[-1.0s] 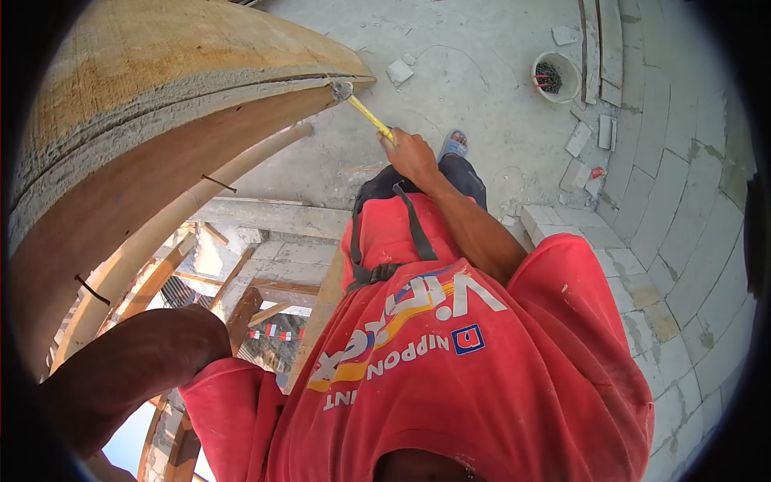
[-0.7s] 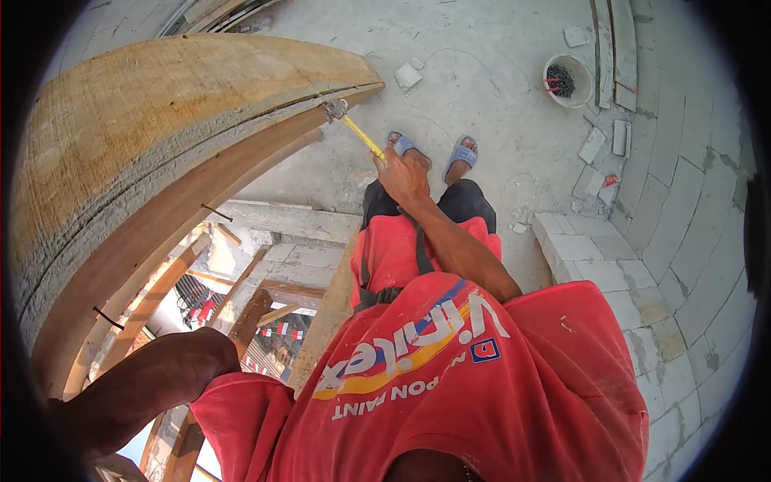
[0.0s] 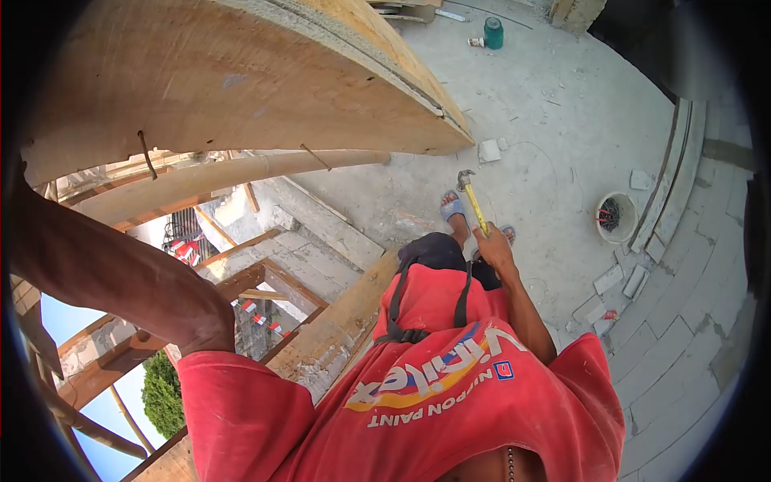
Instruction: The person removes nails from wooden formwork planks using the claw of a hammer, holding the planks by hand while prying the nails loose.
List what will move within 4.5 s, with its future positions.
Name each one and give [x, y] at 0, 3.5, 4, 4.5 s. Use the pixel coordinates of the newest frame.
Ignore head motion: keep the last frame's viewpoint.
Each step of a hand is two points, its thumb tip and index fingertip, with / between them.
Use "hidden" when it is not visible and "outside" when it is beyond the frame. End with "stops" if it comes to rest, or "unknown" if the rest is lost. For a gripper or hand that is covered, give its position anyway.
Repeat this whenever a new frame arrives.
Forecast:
yellow-handled claw hammer: [473, 202] hidden hidden [473, 241]
long wooden formwork plank: [259, 78] hidden hidden [113, 208]

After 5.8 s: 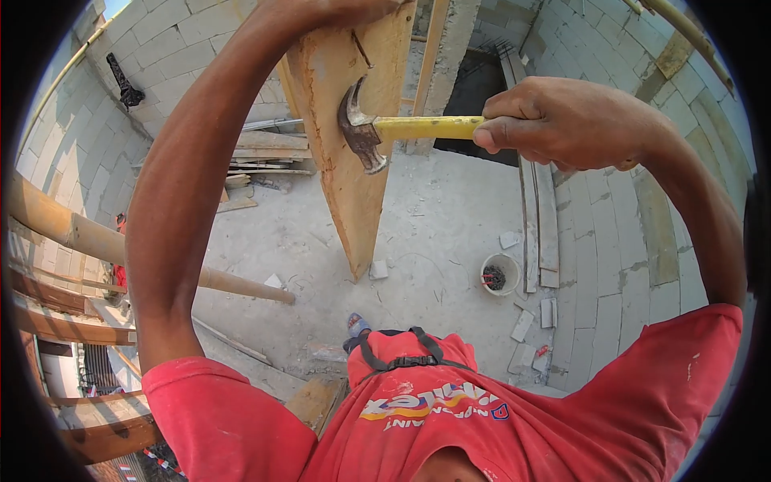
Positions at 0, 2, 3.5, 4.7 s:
yellow-handled claw hammer: [422, 128] [449, 146] [450, 180] [422, 311]
long wooden formwork plank: [352, 127] [348, 171] [362, 193] [343, 218]
left hand: outside/[372, 13] outside/[358, 16] [313, 11]/[286, 34] [281, 31]/[247, 54]
right hand: [473, 148]/[510, 146] [495, 185]/[513, 177] [480, 246]/[498, 227] [420, 327]/[425, 337]

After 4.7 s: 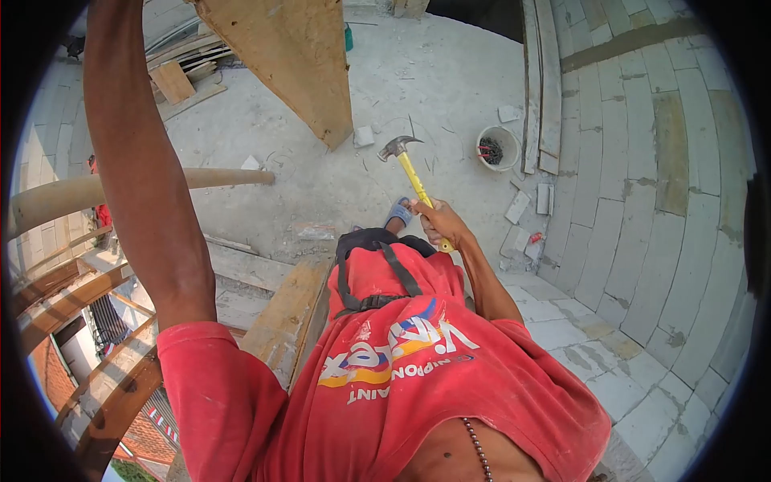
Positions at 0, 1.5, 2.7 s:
yellow-handled claw hammer: [413, 181] [392, 144] [376, 103]
long wooden formwork plank: [295, 54] [236, 23] [203, 88]
right hand: [411, 201]/[417, 213] [383, 151]/[388, 165] [363, 108]/[367, 115]

